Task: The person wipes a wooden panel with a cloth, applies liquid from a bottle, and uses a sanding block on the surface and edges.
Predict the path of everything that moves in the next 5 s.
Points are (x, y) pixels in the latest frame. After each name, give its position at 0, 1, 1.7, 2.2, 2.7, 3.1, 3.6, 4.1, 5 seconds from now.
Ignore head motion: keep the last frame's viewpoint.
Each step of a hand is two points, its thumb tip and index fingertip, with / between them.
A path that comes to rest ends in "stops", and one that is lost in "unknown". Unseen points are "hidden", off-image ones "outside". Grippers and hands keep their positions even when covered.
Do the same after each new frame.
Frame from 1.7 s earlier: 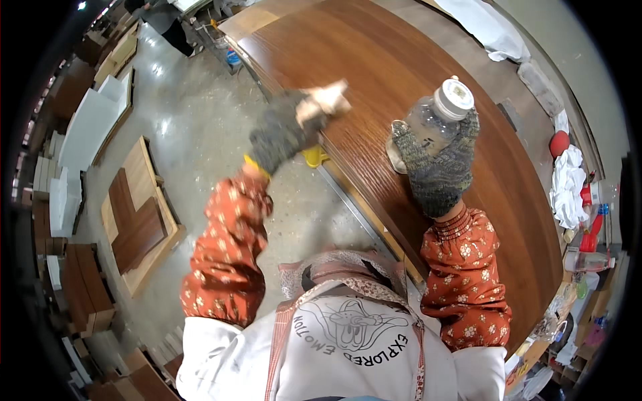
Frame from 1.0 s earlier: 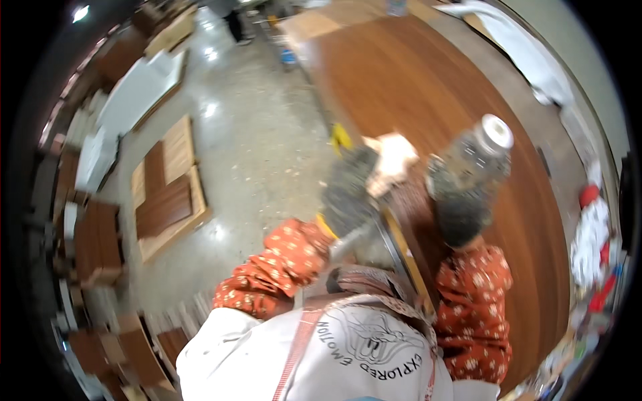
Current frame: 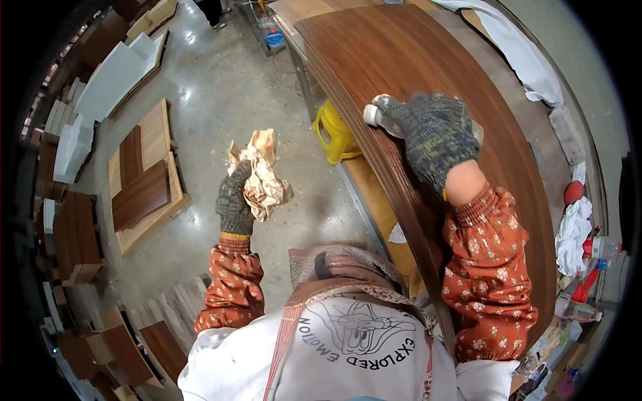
stained beige cloth: (261, 174) (379, 145) (344, 90) (360, 95) (309, 71) (284, 136) (258, 109) (273, 144) (289, 180)
small clear bottle with white cap: (406, 122) (495, 139) (496, 145) (507, 158) (595, 281) (571, 318) (565, 320) (556, 325) (556, 325)
yellowish sanding block: hidden hidden hidden hidden (522, 391) (514, 387) (507, 383) (502, 380) (459, 199)
left hand: (242, 171)/(250, 159) (356, 164)/(378, 142) (331, 109)/(346, 85) (368, 130)/(376, 101) (316, 89)/(310, 62) (270, 144)/(281, 120) (235, 125)/(259, 86) (301, 147)/(307, 139) (280, 191)/(286, 183)
right hand: (402, 122)/(387, 104) (468, 137)/(516, 121) (462, 141)/(498, 123) (480, 153)/(532, 143) (584, 265)/(606, 275) (568, 309)/(576, 317) (565, 313)/(574, 321) (499, 377)/(510, 379) (450, 217)/(471, 177)

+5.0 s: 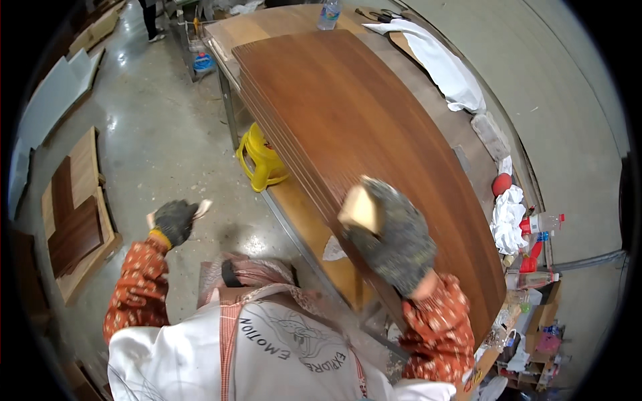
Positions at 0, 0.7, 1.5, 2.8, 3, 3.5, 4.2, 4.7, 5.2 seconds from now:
stained beige cloth: (197, 210) (190, 250) (145, 199) (412, 361) (429, 379) (452, 394) (497, 266) (491, 256) (436, 342)
yellowish sanding block: (358, 209) (378, 172) (250, 103) (463, 356) stops
glossy brown wooden panel: (371, 150) (371, 150) (371, 150) (371, 150) (371, 150) (371, 150) (371, 150) (365, 217) (335, 241)
left hand: (189, 222)/(194, 212) (185, 264)/(187, 252) (146, 205)/(151, 191) (382, 367)/(416, 370) (418, 390)/(437, 389) (436, 397)/(452, 380) (417, 341)/(431, 319) (373, 364)/(373, 341) (262, 349)/(263, 329)
right hand: (352, 229)/(369, 183) (373, 188)/(392, 159) (243, 121)/(259, 103) (462, 353)/(469, 359) (449, 371)/(461, 371) outside/(450, 400) (495, 274)/(506, 267) (487, 266)/(497, 255) (420, 358)/(438, 342)

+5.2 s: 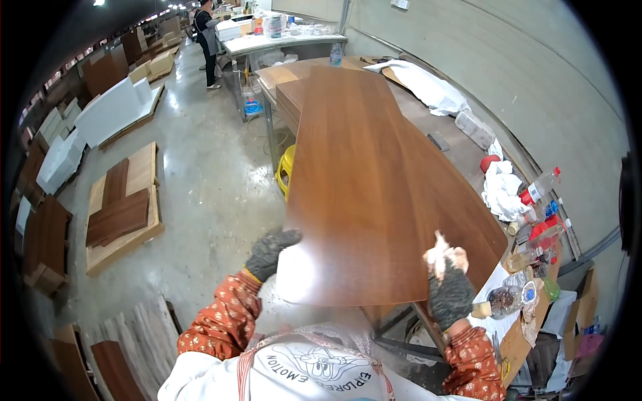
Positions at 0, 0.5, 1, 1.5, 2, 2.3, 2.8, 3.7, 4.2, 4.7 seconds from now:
stained beige cloth: (444, 258) (292, 277) (204, 213) (374, 102) (237, 149) (367, 112) (334, 138) (385, 128) (231, 107) (279, 116)
glossy brown wooden panel: (356, 185) (302, 172) (293, 166) (289, 185) (298, 152) (307, 157) (315, 146) (305, 137) (303, 130) (306, 138)
left hand: (295, 241)/(298, 234) (190, 221)/(204, 210) (173, 211)/(183, 201) (171, 208)/(182, 202) (187, 161)/(195, 160) (210, 130)/(217, 131) (202, 148)/(208, 145) (202, 165)/(208, 163) (221, 179)/(223, 168) (219, 164)/(209, 156)
right hand: (433, 276)/(447, 262) (287, 309)/(295, 278) (210, 243)/(207, 221) (370, 105)/(376, 99) (248, 158)/(244, 151) (360, 118)/(372, 121) (340, 154)/(343, 140) (384, 133)/(391, 126) (228, 115)/(233, 109) (284, 127)/(286, 117)

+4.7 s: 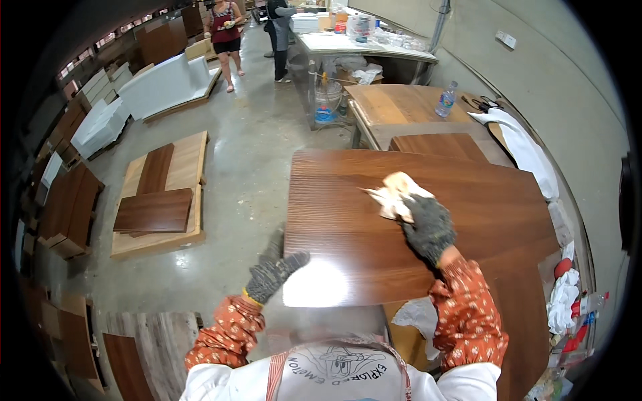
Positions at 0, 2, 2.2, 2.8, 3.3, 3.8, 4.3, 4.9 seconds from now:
stained beige cloth: (397, 196) (470, 334) (434, 315) (252, 280) (227, 294) (323, 255) (375, 191) (348, 185)
small clear bottle with white cap: hidden hidden (575, 349) (556, 302) (455, 222) (446, 235) (529, 217) (529, 214)
glossy brown wooden panel: (416, 223) (474, 264) stops
left hand: (307, 255)/(288, 225) (486, 320)/(479, 294) (435, 304)/(427, 280) (210, 288)/(209, 256) (207, 298)/(198, 273) (324, 273)/(331, 244) (394, 205)/(399, 184) (348, 201)/(356, 187)
right hand: (402, 217)/(407, 200) (592, 336)/(599, 324) (570, 326)/(579, 310) (533, 295)/(550, 262) (448, 225)/(442, 220) (447, 248)/(438, 229) (502, 206)/(531, 194) (504, 209)/(529, 197)

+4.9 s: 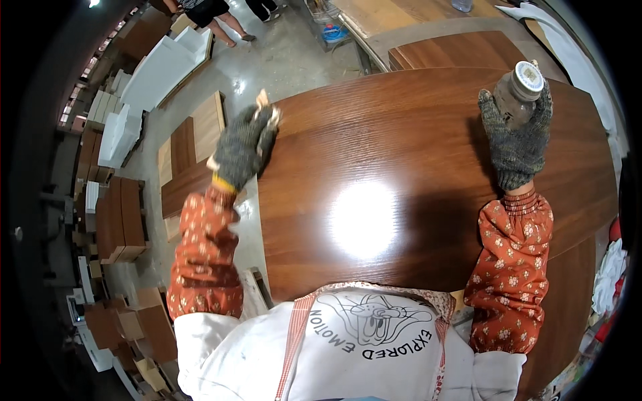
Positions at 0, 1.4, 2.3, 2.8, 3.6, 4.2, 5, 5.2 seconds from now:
stained beige cloth: (261, 112) (223, 188) (259, 126) (256, 126) (257, 196) (374, 190) (479, 110) (459, 138)
small clear bottle with white cap: (516, 96) (307, 73) (469, 79) (453, 92) (453, 93) (521, 101) (570, 325) (579, 350)
left hand: (267, 128)/(272, 111) (215, 190)/(208, 174) (260, 146)/(261, 129) (264, 144)/(266, 128) (278, 217)/(283, 197) (342, 190)/(358, 170) (506, 151)/(510, 135) (465, 177)/(489, 174)
right hand: (483, 92)/(527, 70) (287, 88)/(284, 84) (430, 89)/(479, 46) (420, 98)/(457, 51) (428, 99)/(461, 55) (471, 101)/(531, 74) (573, 304)/(586, 333) unknown

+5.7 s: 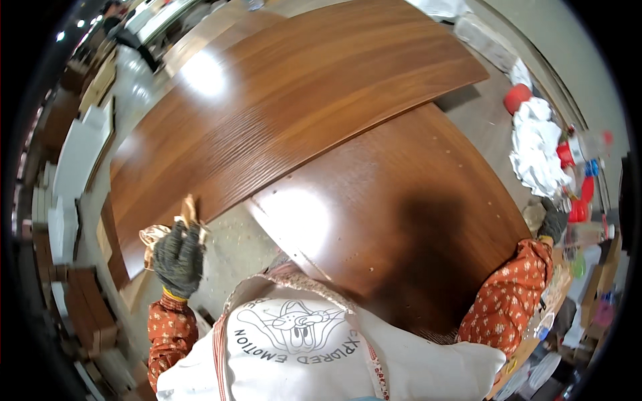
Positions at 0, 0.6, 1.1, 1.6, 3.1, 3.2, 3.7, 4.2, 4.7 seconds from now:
stained beige cloth: (173, 229) (175, 220) (311, 151) (413, 115) (211, 241) (309, 173) (333, 161) (454, 108) (482, 98)
glossy brown wooden panel: (276, 105) (276, 105) (276, 105) (271, 116) (262, 142) (273, 141) (284, 143) (312, 132) (327, 114)
left hand: (195, 244)/(193, 224) (194, 222)/(184, 204) (301, 140)/(310, 113) (205, 227)/(195, 214) (167, 221)/(173, 209) (159, 223)/(167, 210) (159, 225)/(171, 208) (127, 189)/(133, 177) (141, 146)/(137, 142)
right hand: (561, 192)/(576, 198) (569, 160)/(588, 165) (306, 196)/(306, 144) (415, 112)/(405, 86) (241, 262)/(214, 244) (326, 221)/(304, 182) (341, 205)/(331, 168) (454, 131)/(452, 106) (480, 118)/(482, 99)

